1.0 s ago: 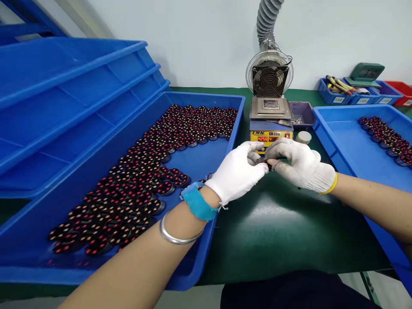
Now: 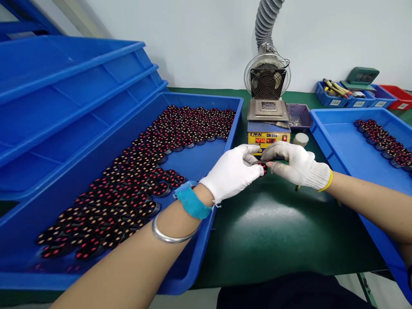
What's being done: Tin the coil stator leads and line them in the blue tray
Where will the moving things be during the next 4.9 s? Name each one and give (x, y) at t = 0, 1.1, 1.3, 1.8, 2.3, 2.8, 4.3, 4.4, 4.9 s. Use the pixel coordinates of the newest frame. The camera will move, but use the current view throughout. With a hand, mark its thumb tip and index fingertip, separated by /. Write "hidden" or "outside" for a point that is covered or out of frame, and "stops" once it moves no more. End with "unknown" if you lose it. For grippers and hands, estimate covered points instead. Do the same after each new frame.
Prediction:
round black coil stator: (262, 168) (259, 161) (257, 159) (259, 161) (260, 159) (260, 156) (261, 159) (262, 159) (261, 162)
left hand: (265, 169)/(260, 148) (263, 149)/(270, 154) (259, 143)/(271, 153) (263, 149)/(270, 154) (270, 167)/(265, 146) (260, 163)/(267, 145) (266, 152)/(269, 152) (269, 162)/(266, 150) (272, 169)/(263, 161)
right hand: (270, 165)/(263, 162) (275, 157)/(268, 159) (274, 158)/(268, 160) (275, 158)/(269, 159) (274, 158)/(269, 159) (269, 154)/(270, 161) (275, 158)/(270, 159) (274, 158)/(270, 158) (271, 162)/(269, 163)

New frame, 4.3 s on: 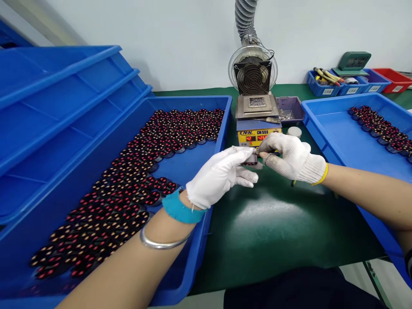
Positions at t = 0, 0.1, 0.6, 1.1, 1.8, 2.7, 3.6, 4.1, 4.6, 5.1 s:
round black coil stator: (250, 159) (251, 158) (251, 162) (250, 160) (249, 157) (244, 156) (247, 157) (254, 154) (256, 149) (258, 150)
left hand: (253, 151)/(258, 151) (258, 162)/(256, 148) (263, 168)/(253, 160) (261, 169)/(254, 159) (261, 164)/(251, 157) (256, 164)/(244, 156) (259, 164)/(247, 156) (258, 165)/(253, 142) (257, 157)/(247, 155) (257, 153)/(252, 163)
right hand: (265, 157)/(261, 157) (264, 156)/(261, 157) (262, 161)/(260, 161) (264, 156)/(261, 157) (263, 155)/(262, 159) (269, 145)/(263, 140) (264, 158)/(256, 151) (256, 155)/(248, 145) (259, 154)/(253, 137) (257, 151)/(254, 139)

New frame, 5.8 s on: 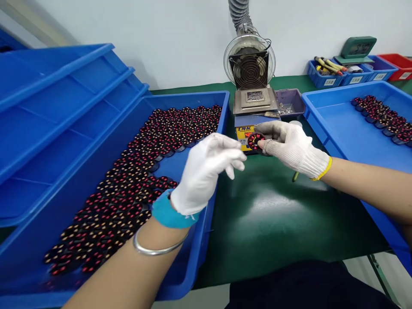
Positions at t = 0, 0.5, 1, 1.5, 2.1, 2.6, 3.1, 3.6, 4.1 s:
round black coil stator: (256, 142) (254, 142) (253, 144) (256, 144) (257, 71) (255, 82) (252, 81) (242, 135) (261, 81)
left hand: (249, 154)/(241, 152) (260, 161)/(245, 155) (256, 146)/(250, 163) (246, 141)/(246, 161) (273, 168)/(259, 185) (274, 173)/(262, 187) (260, 151)/(258, 152) (247, 143)/(246, 142) (260, 153)/(259, 156)
right hand: (258, 144)/(254, 131) (256, 143)/(253, 131) (257, 150)/(251, 131) (257, 152)/(251, 134) (258, 79)/(256, 67) (256, 89)/(255, 79) (251, 82)/(252, 72) (240, 137)/(236, 137) (259, 82)/(260, 78)

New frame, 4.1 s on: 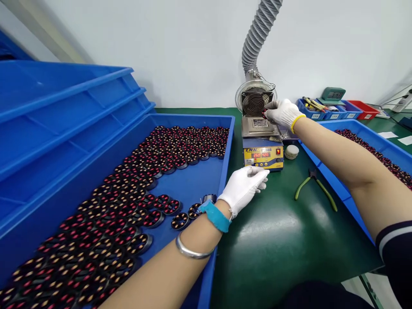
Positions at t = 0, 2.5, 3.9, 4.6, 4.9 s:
round black coil stator: (209, 200) (206, 156) (269, 174) (266, 176) (272, 176)
left hand: (270, 171)/(267, 175) (226, 162)/(216, 152) (276, 178)/(268, 165) (276, 180)/(267, 172) (274, 181)/(268, 188)
right hand: (266, 114)/(265, 111) (307, 181)/(302, 166) (278, 159)/(266, 157) (272, 178)/(264, 161) (277, 178)/(266, 166)

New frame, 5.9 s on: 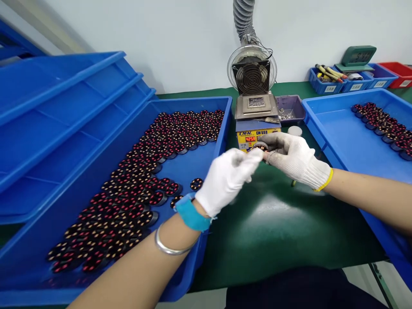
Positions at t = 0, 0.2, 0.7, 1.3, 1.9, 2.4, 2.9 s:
round black coil stator: (261, 149) (259, 151) (265, 144) (253, 78) (252, 81) (237, 135) (253, 94)
left hand: (256, 154)/(250, 165) (248, 154)/(245, 161) (258, 156)/(254, 172) (269, 188)/(259, 196) (268, 177)/(263, 180) (241, 144)/(241, 143) (249, 148)/(250, 153)
right hand: (262, 155)/(256, 141) (262, 155)/(257, 141) (268, 145)/(263, 130) (258, 90)/(253, 81) (255, 87)/(253, 76) (236, 138)/(232, 126) (251, 99)/(251, 93)

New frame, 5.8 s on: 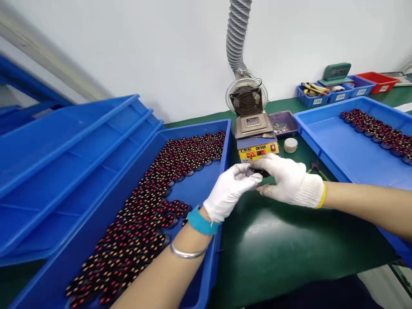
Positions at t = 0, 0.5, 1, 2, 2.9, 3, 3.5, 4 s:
round black coil stator: (255, 172) (261, 173) (253, 174) (263, 166) (262, 163) (263, 164) (259, 105) (253, 106)
left hand: (262, 175)/(256, 167) (267, 179)/(262, 168) (261, 179)/(253, 164) (262, 184)/(251, 172) (251, 162)/(248, 178) (260, 166)/(255, 179) (273, 184)/(264, 198) (275, 190)/(267, 200)
right hand: (261, 190)/(251, 166) (266, 183)/(254, 168) (268, 184)/(259, 175) (265, 167)/(262, 155) (264, 167)/(261, 154) (264, 169)/(260, 154) (260, 105)/(259, 98) (256, 112)/(252, 103)

